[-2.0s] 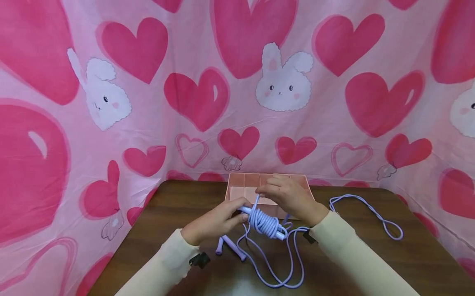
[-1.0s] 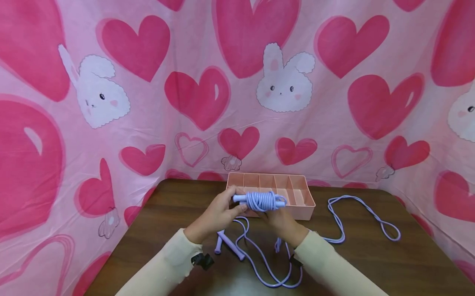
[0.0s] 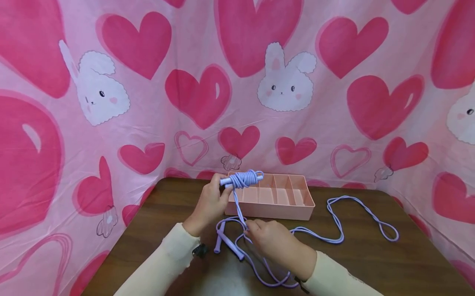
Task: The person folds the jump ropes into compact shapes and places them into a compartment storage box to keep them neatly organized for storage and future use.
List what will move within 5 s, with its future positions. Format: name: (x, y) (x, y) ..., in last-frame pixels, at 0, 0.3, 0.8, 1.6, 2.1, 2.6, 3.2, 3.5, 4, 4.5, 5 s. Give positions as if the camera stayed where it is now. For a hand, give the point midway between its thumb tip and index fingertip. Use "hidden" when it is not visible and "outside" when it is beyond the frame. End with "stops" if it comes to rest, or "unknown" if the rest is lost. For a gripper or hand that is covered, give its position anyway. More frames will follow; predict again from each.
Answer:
lavender jump rope: (243, 180) (243, 185) (251, 202) (261, 219) (261, 212) (254, 192) (245, 185) (243, 185) (249, 189) (255, 197) (266, 211)
left hand: (230, 187) (229, 189) (243, 202) (247, 215) (245, 209) (240, 196) (231, 189) (229, 189) (234, 192) (244, 199) (252, 213)
right hand: (247, 229) (253, 225) (259, 201) (270, 189) (262, 197) (249, 206) (244, 219) (246, 221) (251, 219) (260, 210) (270, 192)

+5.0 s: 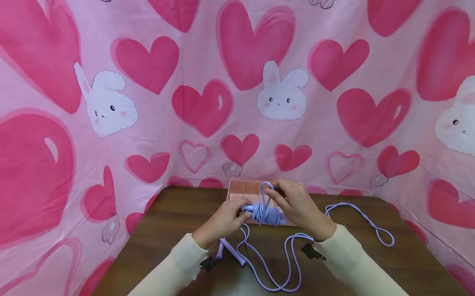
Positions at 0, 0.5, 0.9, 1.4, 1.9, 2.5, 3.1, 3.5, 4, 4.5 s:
lavender jump rope: (266, 214) (266, 221) (261, 213) (254, 200) (255, 193) (257, 187) (277, 187) (281, 185) (287, 187) (287, 189)
left hand: (252, 216) (252, 221) (247, 214) (242, 203) (244, 200) (249, 201) (231, 197) (229, 199) (230, 195) (229, 194)
right hand: (269, 195) (272, 194) (270, 202) (266, 204) (259, 196) (263, 186) (283, 184) (288, 181) (293, 183) (294, 185)

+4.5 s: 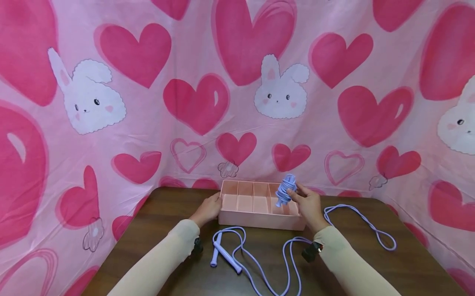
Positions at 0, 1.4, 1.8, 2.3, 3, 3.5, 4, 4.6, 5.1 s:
lavender jump rope: (286, 191) (278, 197) (277, 200) stops
right hand: (293, 186) (280, 196) (280, 198) (281, 195) (277, 199) (276, 199) (278, 193) (286, 193) (283, 201)

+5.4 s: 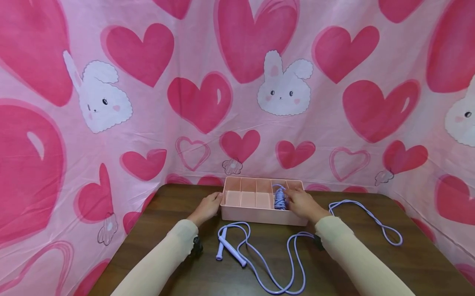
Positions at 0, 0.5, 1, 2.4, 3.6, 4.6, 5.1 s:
lavender jump rope: (263, 260) (263, 260) (263, 260) (250, 250) (240, 219) (240, 210) (234, 199)
left hand: (222, 195) (216, 200) (220, 230) (221, 245) (242, 222) (241, 225) (227, 218)
right hand: (286, 197) (288, 196) (281, 201) (255, 232) (247, 211) (250, 209) (269, 202)

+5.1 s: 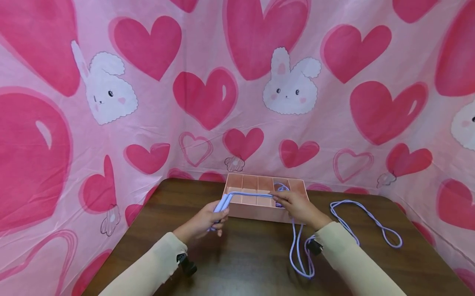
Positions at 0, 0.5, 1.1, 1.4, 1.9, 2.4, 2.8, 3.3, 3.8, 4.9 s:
lavender jump rope: (236, 196) (235, 192) (241, 209) (239, 207) (241, 221) (250, 227) (251, 225) (248, 213) (250, 214) (243, 236)
left hand: (229, 215) (232, 205) (243, 222) (241, 218) (245, 222) (250, 236) (249, 237) (247, 216) (250, 221) (244, 246)
right hand: (271, 200) (268, 206) (257, 224) (251, 228) (242, 226) (246, 221) (254, 213) (253, 221) (253, 236) (248, 243)

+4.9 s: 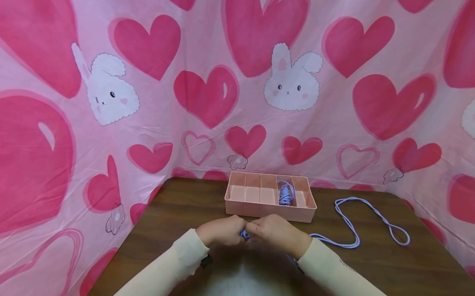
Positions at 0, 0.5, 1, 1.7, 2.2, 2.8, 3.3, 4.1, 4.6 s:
lavender jump rope: (245, 234) (258, 235) (257, 232) (249, 216) (253, 213) (247, 202) (250, 216) (255, 226) (249, 211)
left hand: (246, 244) (259, 250) (253, 243) (248, 220) (252, 216) (246, 209) (250, 222) (255, 233) (249, 217)
right hand: (250, 241) (256, 233) (259, 223) (256, 219) (253, 221) (253, 242) (258, 226) (256, 217) (252, 224)

